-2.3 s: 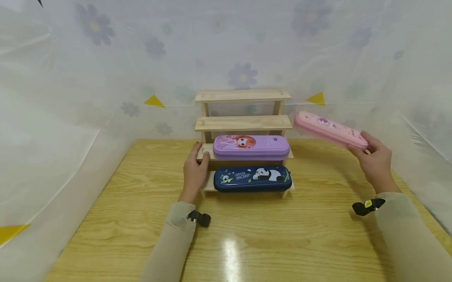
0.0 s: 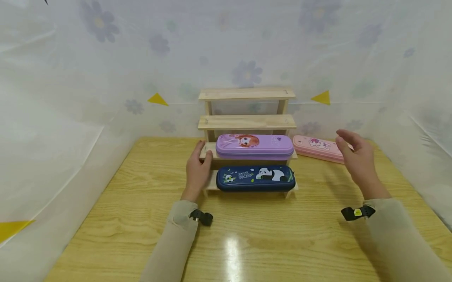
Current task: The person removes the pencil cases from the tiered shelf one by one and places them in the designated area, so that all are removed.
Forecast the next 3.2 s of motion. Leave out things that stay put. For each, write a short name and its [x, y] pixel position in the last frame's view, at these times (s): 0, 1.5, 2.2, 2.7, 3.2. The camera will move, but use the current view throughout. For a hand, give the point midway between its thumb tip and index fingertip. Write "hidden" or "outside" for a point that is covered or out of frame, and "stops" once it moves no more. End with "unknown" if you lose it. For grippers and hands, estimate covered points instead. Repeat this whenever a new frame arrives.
right hand: [339, 135] [292, 137] [282, 142] [279, 146] [281, 146]

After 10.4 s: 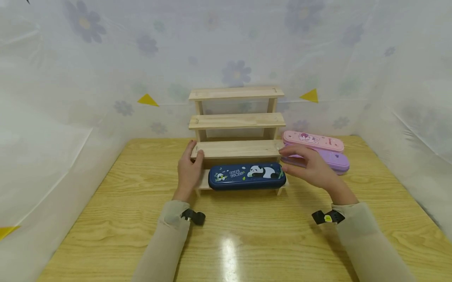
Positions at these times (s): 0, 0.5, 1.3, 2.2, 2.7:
navy panda pencil case: [247, 176] [247, 176] [247, 176] [252, 178] [270, 176]
right hand: [285, 162] [276, 170] [267, 177] [271, 176] [289, 172]

